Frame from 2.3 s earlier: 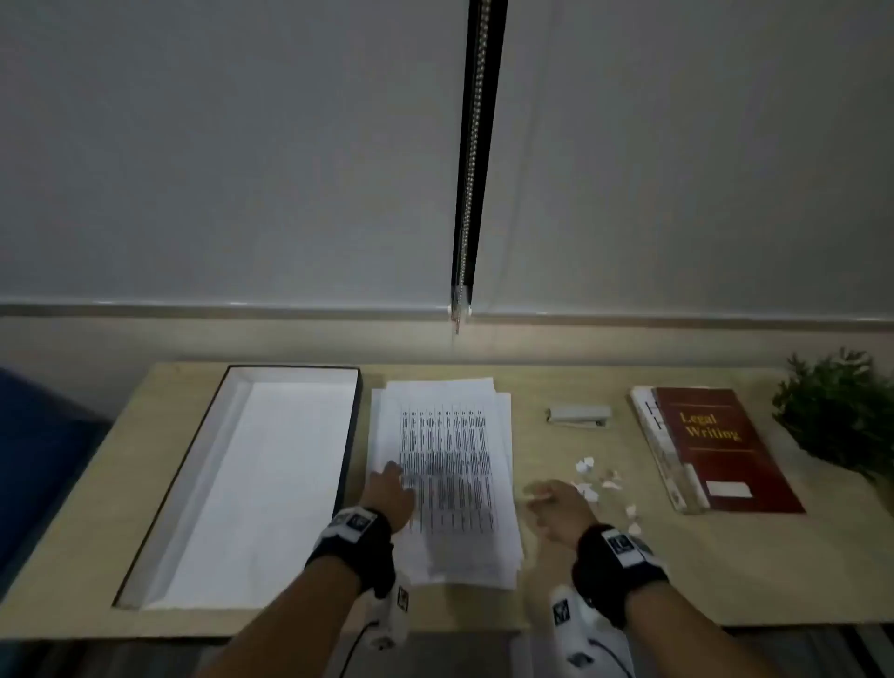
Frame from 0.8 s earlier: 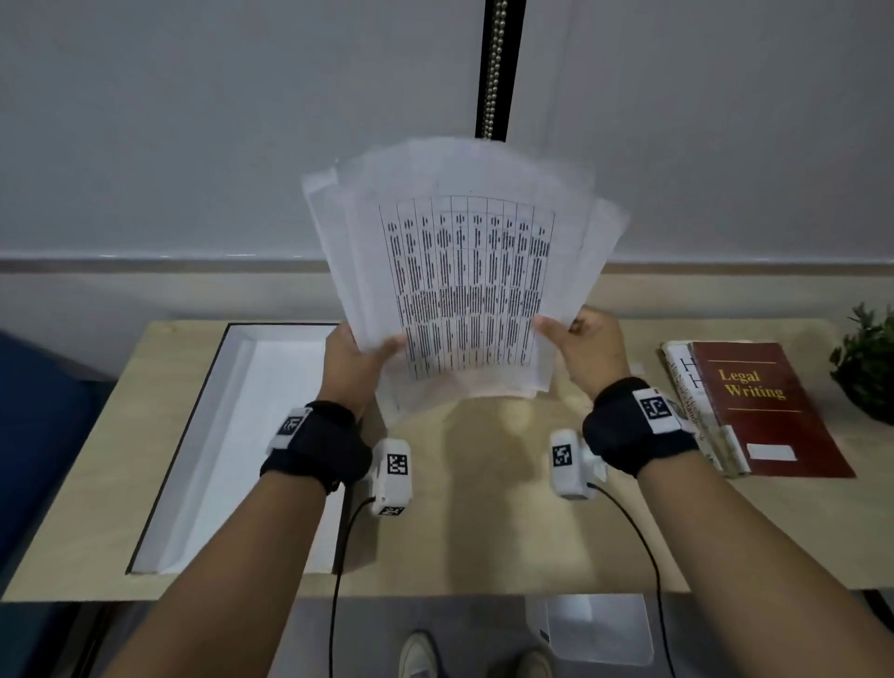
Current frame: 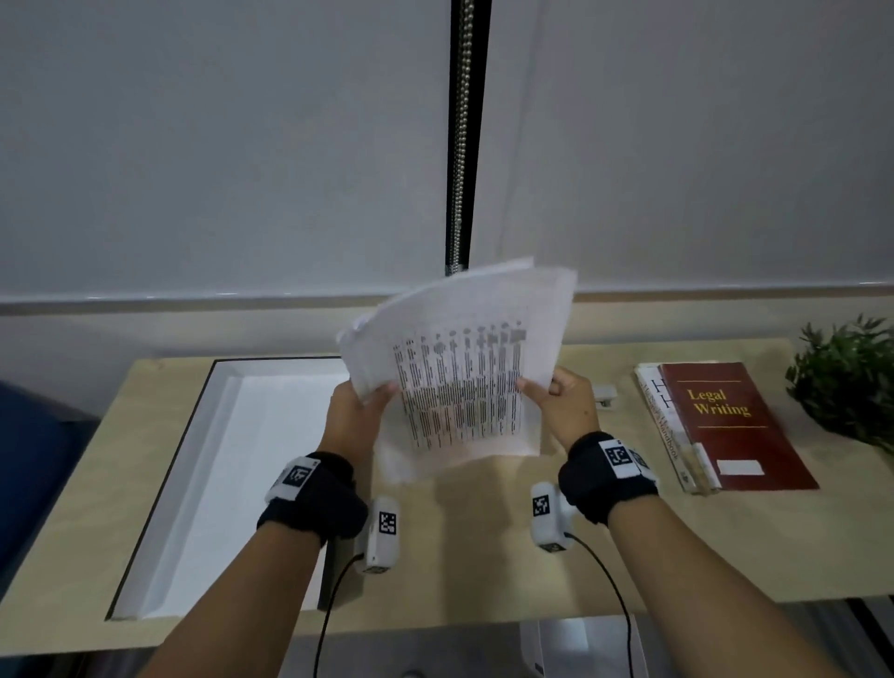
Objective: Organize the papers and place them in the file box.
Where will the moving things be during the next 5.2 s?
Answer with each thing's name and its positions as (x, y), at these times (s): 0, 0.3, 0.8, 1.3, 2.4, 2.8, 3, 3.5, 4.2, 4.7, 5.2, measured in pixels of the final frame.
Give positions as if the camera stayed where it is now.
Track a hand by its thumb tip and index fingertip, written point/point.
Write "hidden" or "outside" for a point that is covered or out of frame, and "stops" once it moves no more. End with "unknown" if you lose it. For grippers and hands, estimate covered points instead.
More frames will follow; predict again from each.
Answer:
stack of printed papers: (458, 375) (432, 341) (486, 345) (460, 392) (455, 380) (469, 364) (467, 331) (468, 374) (433, 377) (423, 399) (464, 402)
light gray stapler: (605, 396) (605, 396) (605, 396) (605, 396) (605, 396) (605, 396) (605, 396) (605, 396) (576, 385) (558, 378) (614, 199)
left hand: (394, 383)/(396, 384) (383, 397)/(386, 406) (353, 372)/(350, 355) (382, 398)/(375, 384) (450, 321)/(449, 320) (402, 336)/(397, 314) (422, 305)/(421, 288) (439, 349)/(436, 350) (395, 325)/(391, 345) (380, 341)/(367, 361) (429, 340)/(425, 356)
right hand: (521, 382)/(523, 371) (527, 395)/(536, 392) (574, 373)/(571, 356) (543, 391)/(546, 376) (475, 343)/(478, 361) (520, 344)/(516, 333) (522, 316)/(516, 307) (515, 358)/(509, 351) (537, 396)/(522, 372) (559, 384)/(558, 378) (616, 159)/(621, 168)

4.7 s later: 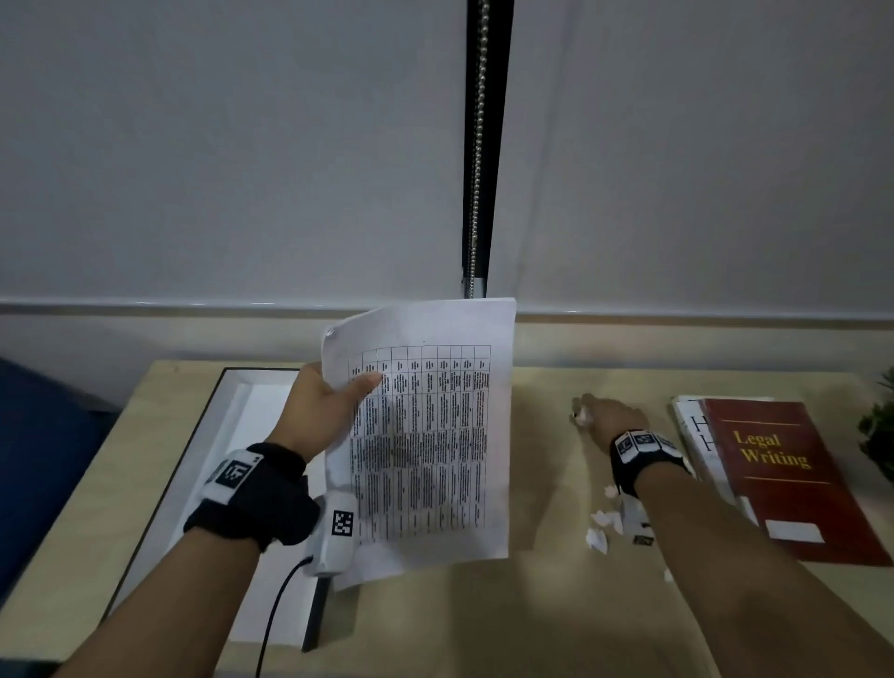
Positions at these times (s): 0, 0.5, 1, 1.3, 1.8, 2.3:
stack of printed papers: (422, 438) (464, 450) (472, 480) (474, 481) (460, 470) (453, 450)
light gray stapler: (581, 412) (643, 230) (595, 267) (604, 264) (607, 274) (584, 439)
left hand: (378, 370)/(364, 390) (429, 375)/(424, 393) (438, 396)/(425, 424) (439, 395)/(430, 410) (425, 388)/(418, 407) (418, 375)/(406, 391)
right hand: (582, 416)/(582, 408) (660, 175)/(666, 188) (582, 223)/(592, 245) (598, 221)/(596, 244) (606, 241)/(632, 249) (591, 451)/(582, 443)

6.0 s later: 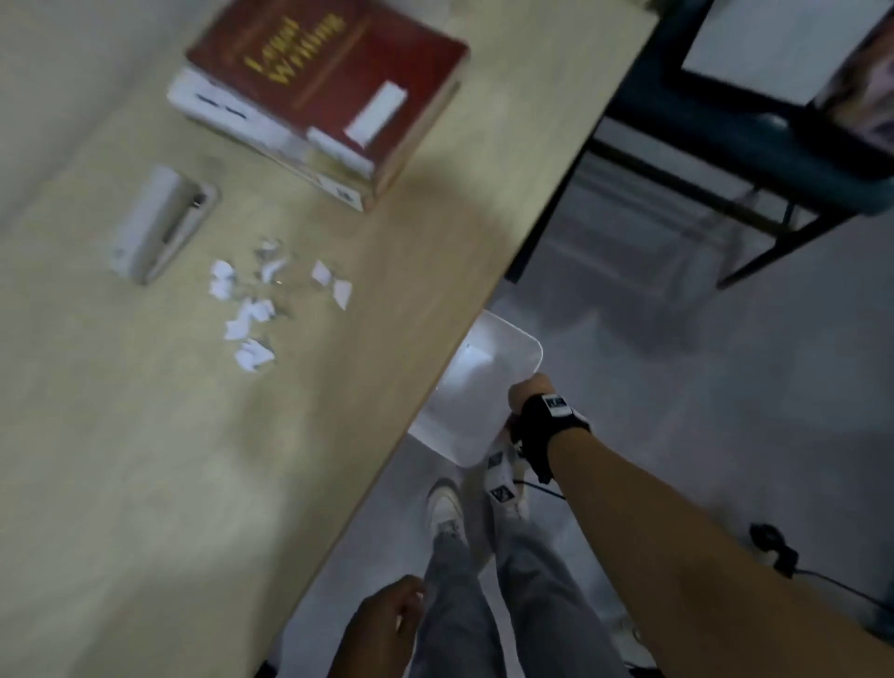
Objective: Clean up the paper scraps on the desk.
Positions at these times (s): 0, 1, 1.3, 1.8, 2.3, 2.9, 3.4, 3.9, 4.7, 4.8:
translucent plastic bin: hidden (474, 387) (490, 363) (476, 387) (480, 382) (481, 390) (488, 380) (489, 386) (508, 346) (503, 362)
white paper scraps: (263, 301) (317, 284) (322, 315) (324, 296) (355, 368) (312, 369) (279, 341) (296, 346) (406, 378) (418, 382)

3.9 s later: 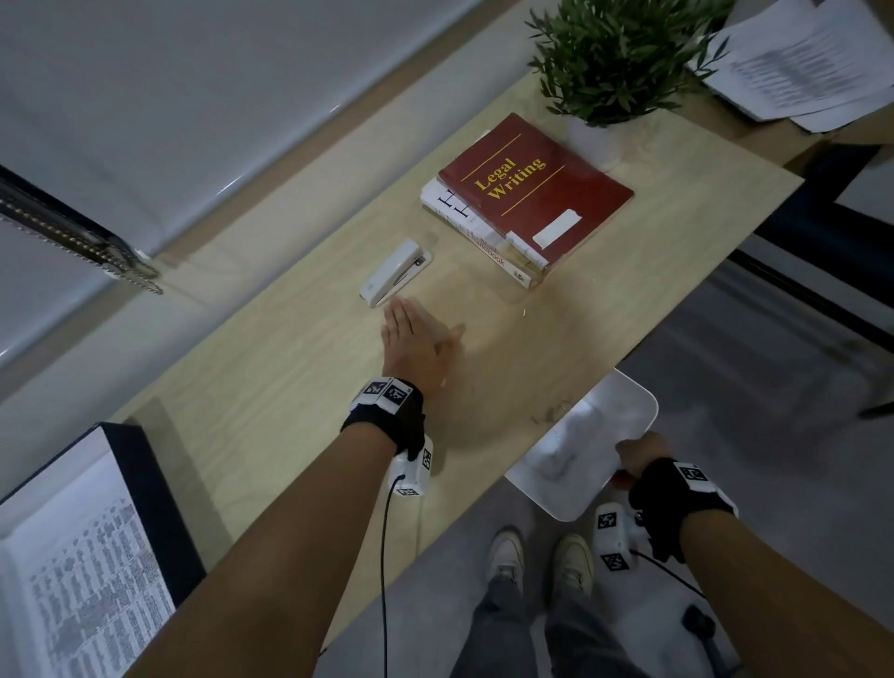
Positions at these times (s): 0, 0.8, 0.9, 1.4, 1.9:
translucent plastic bin: (584, 446) (616, 415) (609, 428) (591, 441) (602, 434)
white paper scraps: (453, 370) (518, 416) (526, 422) (568, 451) hidden
left hand: (460, 329)/(404, 302) (645, 469)/(598, 407) (631, 447)/(588, 388) (584, 351)/(541, 306) (583, 460)/(596, 434)

